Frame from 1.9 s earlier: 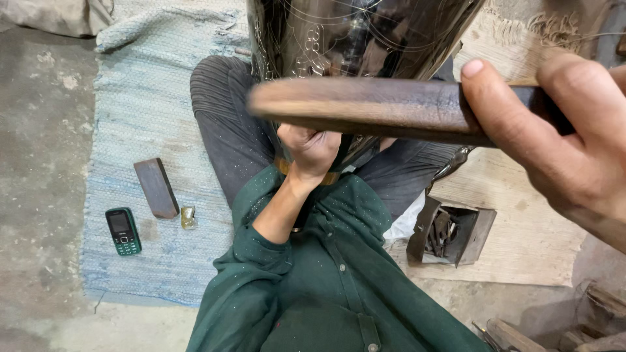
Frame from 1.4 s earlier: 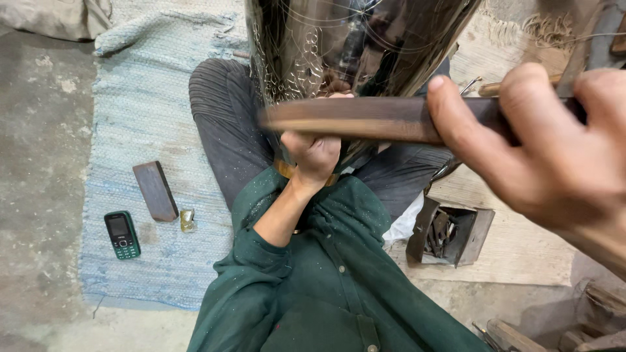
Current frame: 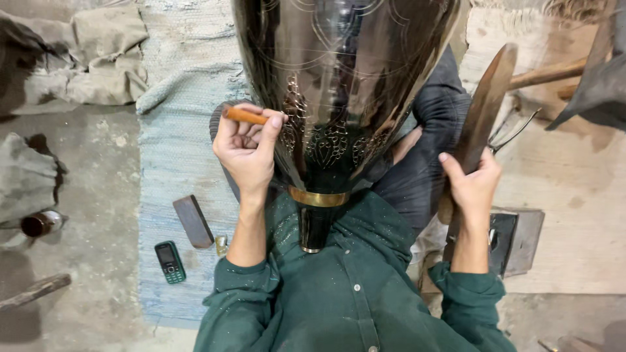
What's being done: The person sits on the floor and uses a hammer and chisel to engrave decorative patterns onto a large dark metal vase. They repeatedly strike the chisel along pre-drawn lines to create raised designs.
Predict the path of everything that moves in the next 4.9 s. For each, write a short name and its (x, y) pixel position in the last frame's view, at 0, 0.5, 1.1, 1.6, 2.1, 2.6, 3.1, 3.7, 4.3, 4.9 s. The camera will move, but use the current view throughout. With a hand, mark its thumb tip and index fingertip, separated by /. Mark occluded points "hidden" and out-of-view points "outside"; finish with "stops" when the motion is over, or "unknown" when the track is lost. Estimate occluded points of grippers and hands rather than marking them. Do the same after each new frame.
flat wooden mallet stick: (476, 132) (434, 148) (455, 158) (426, 172) (415, 175) (406, 160) (450, 134) (442, 132) (464, 131) (433, 119)
orange-handled chisel: (252, 116) (420, 98) (410, 109) (401, 121) (400, 122) (404, 96) (400, 100) (395, 101) (393, 103) (388, 98)
left hand: (276, 116)/(259, 105) (408, 116)/(442, 85) (396, 124)/(430, 98) (385, 127)/(422, 112) (382, 130)/(418, 120) (395, 112)/(422, 84) (393, 114)/(417, 87) (391, 114)/(416, 85) (387, 115)/(405, 88) (389, 108)/(396, 89)
right hand: (444, 155)/(456, 147) (410, 179)/(417, 171) (425, 170)/(439, 162) (414, 188)/(429, 173) (399, 193)/(414, 180) (403, 187)/(416, 166) (456, 164)/(472, 149) (475, 168)/(477, 144) (478, 159)/(489, 134) (456, 154)/(469, 127)

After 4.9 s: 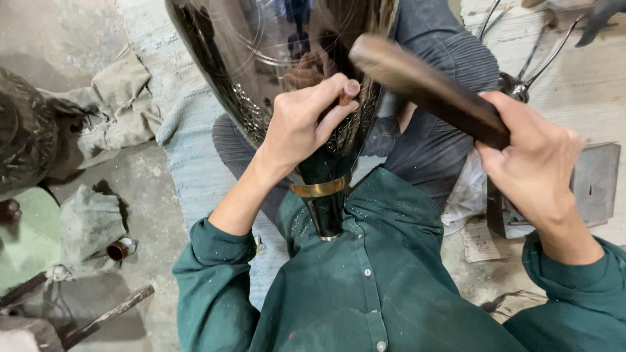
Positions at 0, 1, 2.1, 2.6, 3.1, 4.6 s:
flat wooden mallet stick: (435, 95) (442, 122) (419, 129) (376, 156) (409, 138) (457, 117)
orange-handled chisel: (346, 95) (359, 97) hidden (308, 130) hidden (366, 94)
left hand: (355, 104)/(351, 84) (360, 109)/(367, 80) (318, 123)/(317, 111) (326, 124)/(320, 113) (327, 124)/(323, 112) (360, 108)/(384, 80)
right hand: (478, 133)/(483, 98) (489, 161)/(492, 131) (524, 107)/(484, 88) (475, 118)/(436, 96) (500, 112)/(471, 96) (448, 158)/(463, 131)

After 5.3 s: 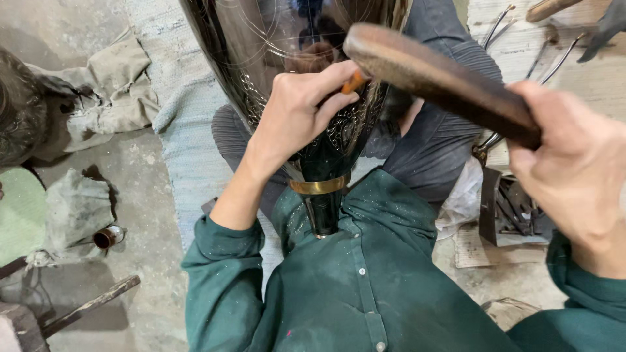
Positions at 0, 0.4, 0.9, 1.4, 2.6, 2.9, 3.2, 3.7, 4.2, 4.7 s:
flat wooden mallet stick: (450, 88) (447, 93) (437, 87) (463, 100) (484, 120) (439, 107) (486, 83) (461, 108) (483, 115) (471, 142)
orange-handled chisel: (352, 84) (356, 88) (338, 94) (366, 100) (368, 100) (362, 100) (356, 101) (347, 95) (374, 97) (381, 109)
left hand: (357, 98)/(358, 72) (356, 101)/(358, 72) (347, 103)/(336, 89) (366, 117)/(379, 85) (364, 113)/(372, 87) (347, 111)/(341, 93) (356, 117)/(357, 98) (360, 107)/(362, 78) (374, 115)/(388, 81) (374, 125)/(402, 99)
right hand: (511, 133)/(513, 86) (509, 125)/(507, 83) (516, 124)/(506, 75) (441, 151)/(469, 130) (472, 153)/(487, 136) (517, 136)/(510, 87) (504, 138)/(513, 93) (468, 149)/(483, 126) (474, 150)/(486, 134) (459, 172)/(482, 157)

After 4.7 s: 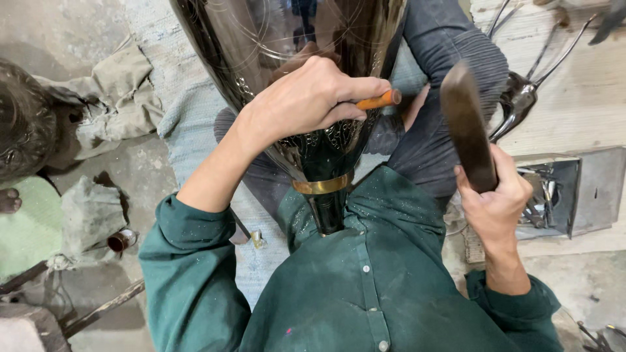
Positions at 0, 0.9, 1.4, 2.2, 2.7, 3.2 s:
flat wooden mallet stick: (469, 132) (457, 151) (433, 144) (426, 98) (360, 139) (351, 129)
orange-handled chisel: (373, 102) (375, 115) (367, 109) (321, 106) hidden hidden
left hand: (366, 118)/(393, 90) (362, 129)/(393, 102) (358, 123)/(383, 95) (324, 114)/(321, 97) (297, 126)/(299, 132) (298, 119)/(293, 117)
right hand: (458, 164)/(480, 147) (426, 167)/(448, 152) (439, 175)/(457, 149) (483, 122)/(479, 96) (495, 110)/(438, 68) (489, 95)/(434, 60)

